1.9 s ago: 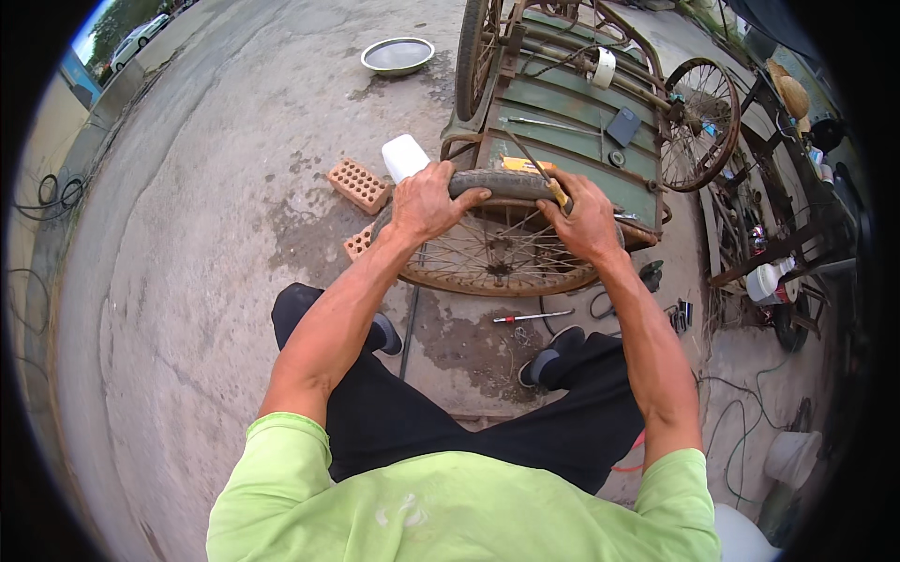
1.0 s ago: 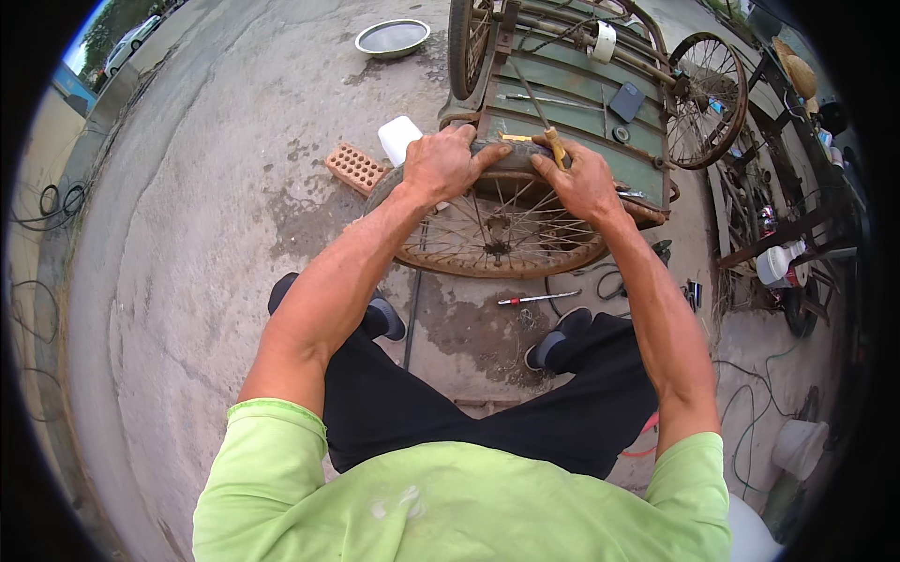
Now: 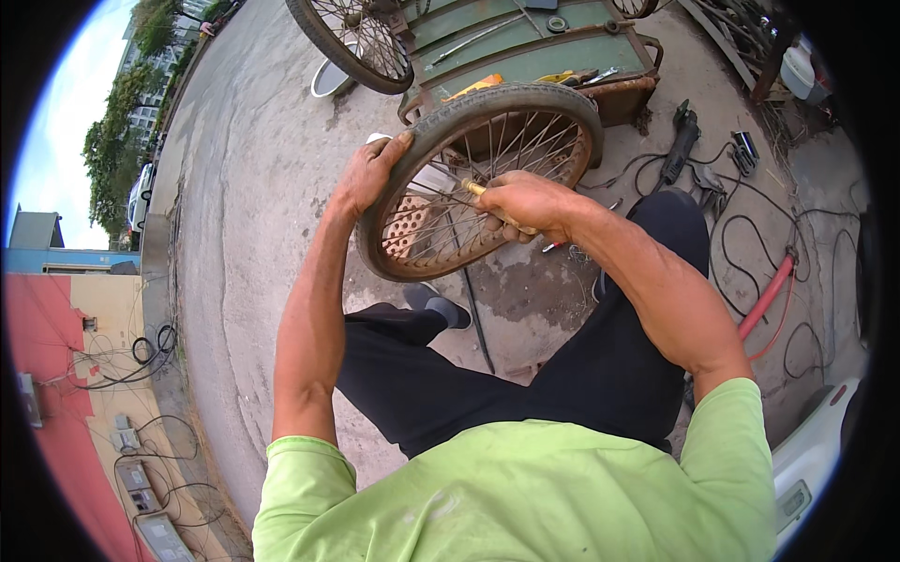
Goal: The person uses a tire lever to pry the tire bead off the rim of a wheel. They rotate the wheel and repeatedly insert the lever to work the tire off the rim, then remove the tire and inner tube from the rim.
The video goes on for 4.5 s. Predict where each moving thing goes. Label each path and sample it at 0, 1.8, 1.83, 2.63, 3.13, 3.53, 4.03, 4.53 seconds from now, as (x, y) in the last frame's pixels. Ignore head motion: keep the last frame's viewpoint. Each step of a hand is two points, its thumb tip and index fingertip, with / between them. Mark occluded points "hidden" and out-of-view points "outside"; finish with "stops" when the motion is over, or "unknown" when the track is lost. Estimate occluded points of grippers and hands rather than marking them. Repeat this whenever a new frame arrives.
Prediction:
spoked wheel with tire: (478, 180) (491, 163) (489, 163) (481, 158) (477, 164) (479, 165) (479, 160) (453, 191)
yellow-handled prying tool: (481, 194) (443, 145) (441, 146) (453, 159) (423, 158) (420, 158) (454, 169) (455, 116)
left hand: (404, 134)/(402, 159) (434, 83)/(438, 115) (432, 84)/(437, 115) (413, 81)/(411, 110) (402, 89)/(411, 127) (409, 89)/(412, 123) (419, 139)/(388, 126) (426, 148)/(395, 138)
right hand: (476, 204)/(480, 213) (415, 163)/(429, 171) (414, 166)/(428, 172) (443, 174)/(447, 183) (405, 166)/(403, 181) (395, 162)/(395, 182) (433, 176)/(435, 184) (449, 131)/(448, 102)

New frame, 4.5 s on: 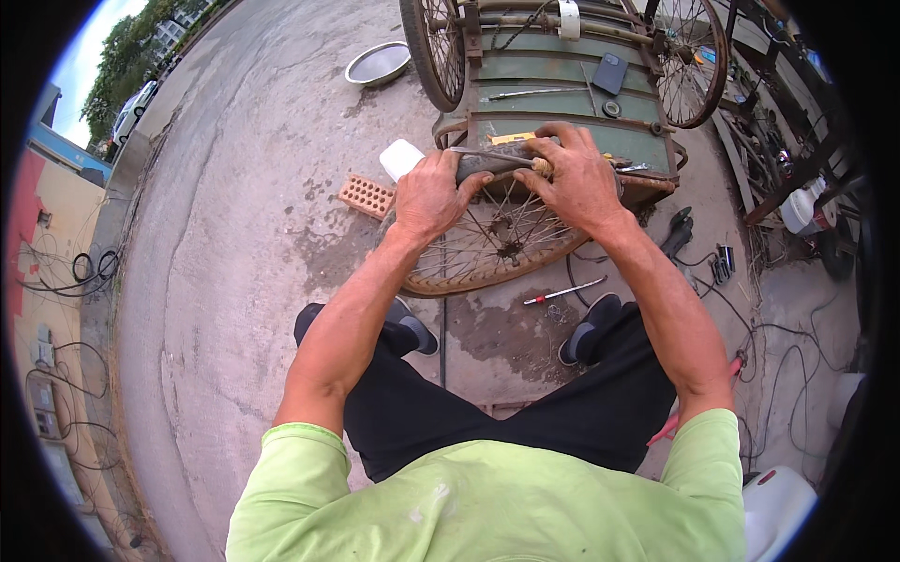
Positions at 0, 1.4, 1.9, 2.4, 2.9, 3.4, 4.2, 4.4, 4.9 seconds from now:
spoked wheel with tire: (499, 228) (485, 231) (484, 232) (488, 226) (494, 215) (484, 217) (483, 204) (482, 200) (480, 220)
yellow-handled prying tool: (532, 164) (553, 173) (546, 183) (553, 193) (551, 217) (550, 234) hidden hidden hidden
left hand: (488, 179)/(458, 157) (492, 163)/(459, 173) (505, 164)/(472, 169) (493, 191)/(479, 152) (493, 172)/(488, 140) (477, 176)/(464, 136) (465, 160)/(451, 139) (460, 157)/(451, 130) (447, 188)/(439, 153)
right hand: (522, 175)/(530, 150) (550, 179)/(577, 159) (555, 193)/(601, 190) (536, 204)/(571, 213) (483, 206)/(501, 205) (531, 243)/(538, 253) (521, 153)/(528, 122) (518, 145)/(528, 118) (502, 187)/(523, 158)

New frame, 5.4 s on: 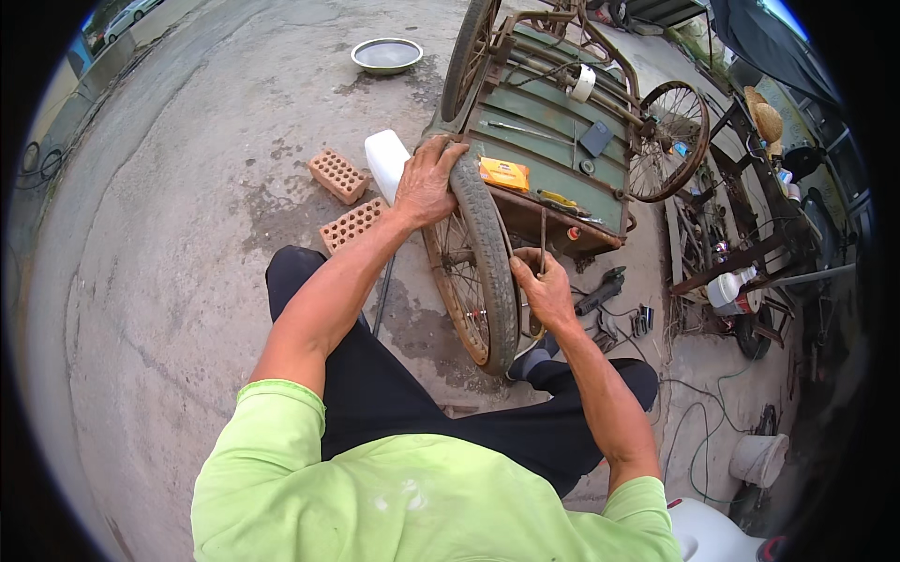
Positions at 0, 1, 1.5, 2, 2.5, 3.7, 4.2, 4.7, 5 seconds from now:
spoked wheel with tire: (475, 260) (490, 239) (487, 236) (491, 233) (489, 234) (488, 239) (489, 237) (495, 239) (500, 239)
yellow-handled prying tool: (541, 253) (535, 235) (537, 238) (550, 245) (551, 247) (542, 244) (554, 249) (559, 228) (553, 224)
black inner tube: hidden hidden hidden hidden hidden hidden hidden (467, 286) (487, 283)
left hand: (457, 186)/(464, 142) (505, 308)/(506, 304) (501, 308)/(510, 309) (496, 284)/(519, 301) (509, 303)/(524, 313) (482, 308)/(492, 319) (495, 309)/(504, 309) (449, 272)/(457, 281) (503, 266)/(502, 256)
right hand: (514, 259)/(515, 258) (524, 236)/(513, 241) (523, 240)/(513, 245) (533, 243)/(521, 243) (533, 245)/(520, 241) (529, 244)/(518, 243) (538, 246)/(526, 246) (541, 232)/(527, 236) (540, 228)/(525, 237)

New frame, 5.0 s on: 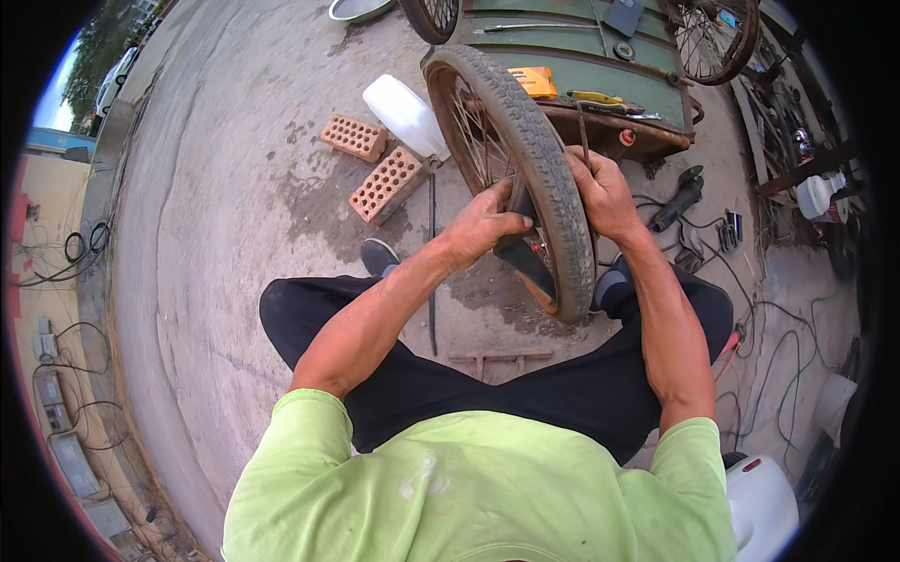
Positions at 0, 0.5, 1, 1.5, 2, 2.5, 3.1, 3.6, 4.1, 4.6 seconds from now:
spoked wheel with tire: (516, 180) (510, 185) (512, 194) (482, 194) (398, 195) (416, 219) (443, 244) (530, 232) (542, 233) (551, 197)
yellow-handled prying tool: (584, 143) (569, 166) (548, 150) (548, 112) (467, 207) (467, 238) (511, 292) (592, 279) (608, 281) (606, 223)
black inner tube: (516, 236) (486, 230) (495, 245) (427, 206) (344, 199) (382, 232) (391, 213) (495, 188) (537, 196) hidden
left hand: (529, 213)/(532, 195) (486, 185)/(480, 185) (515, 265)/(518, 259) (432, 248)/(440, 249) (332, 237)/(344, 230) (374, 267)/(390, 257) (357, 246)/(372, 242) (465, 194)/(455, 199) (510, 203)/(495, 199) (486, 250)/(469, 176)
right hand: (564, 154)/(551, 167) (550, 179)/(543, 185) (534, 166)/(521, 178) (514, 121)/(498, 131) (430, 145)/(425, 134) (425, 187)/(419, 176) (482, 230)/(489, 196) (598, 224)/(602, 212) (626, 235)/(628, 225) (621, 167)/(615, 166)

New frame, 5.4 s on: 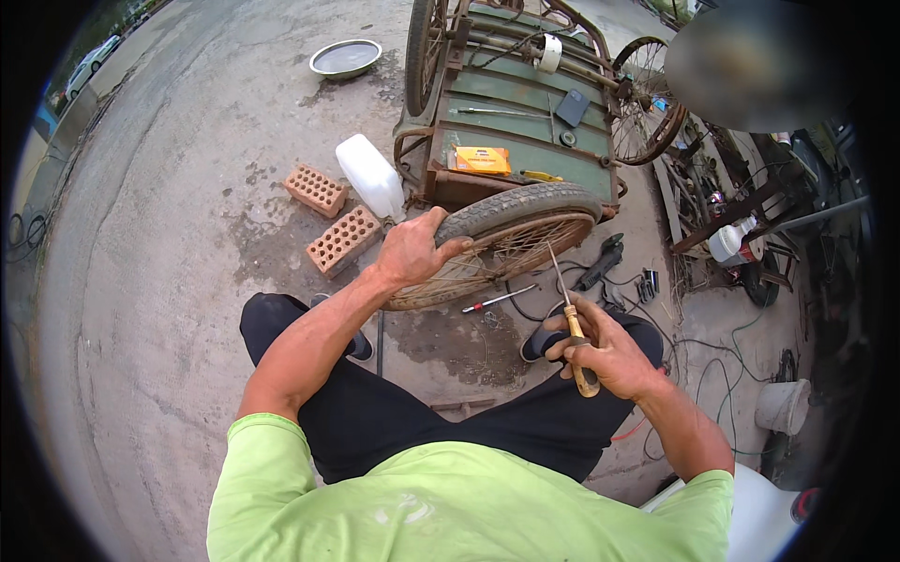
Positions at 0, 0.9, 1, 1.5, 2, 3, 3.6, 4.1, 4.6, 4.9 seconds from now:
spoked wheel with tire: (495, 247) (505, 241) (496, 240) (492, 242) (496, 244) (500, 242) (495, 243) (502, 247) (493, 254) (506, 270)
yellow-handled prying tool: (574, 323) (583, 233) (564, 234) (560, 232) (571, 256) (571, 268) (533, 273) (548, 283) (551, 196) (539, 199)
left hand: (469, 243)/(438, 228) (493, 232)/(480, 201) (487, 224)/(473, 196) (479, 223)/(466, 197) (492, 226)/(467, 198) (489, 237)/(465, 209) (492, 244)/(466, 219) (495, 257)/(468, 232) (498, 258)/(475, 234) (512, 279)/(484, 254)
right hand: (566, 350)/(566, 299) (599, 244)/(576, 228) (590, 264)/(571, 231) (575, 247)/(555, 220) (570, 271)/(569, 258) (565, 283)/(565, 273) (524, 290)/(527, 278) (559, 310)/(566, 280) (542, 137)/(529, 154) (515, 108)/(511, 131)

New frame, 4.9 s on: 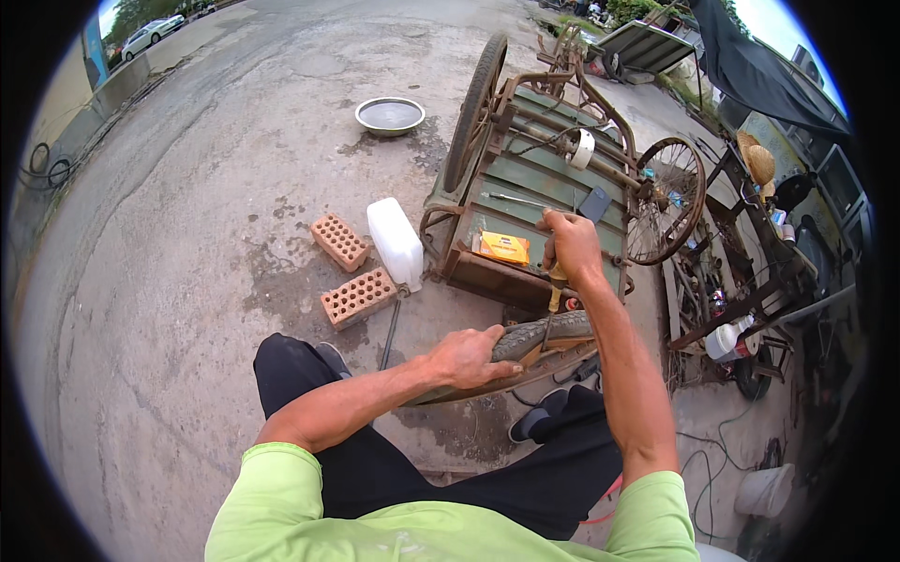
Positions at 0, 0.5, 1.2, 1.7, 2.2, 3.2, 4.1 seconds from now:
spoked wheel with tire: (513, 358) (520, 364) (523, 375) (508, 364) (507, 334) (517, 349) (542, 352)
yellow-handled prying tool: (554, 298) (534, 303) (512, 329) (483, 322) (619, 340) hidden hidden
left hand: (518, 367)/(494, 340) (517, 358)/(486, 342) (520, 352)/(498, 348) (494, 331)/(483, 338) (485, 293)/(469, 302) (486, 307)/(463, 315) (538, 309)/(507, 317)
right hand: (547, 211)/(538, 230) (516, 244)/(515, 261) (478, 283)/(489, 295) (452, 272)/(455, 272) (662, 293)/(652, 280) (546, 363)/(534, 355) (486, 396)/(490, 384)

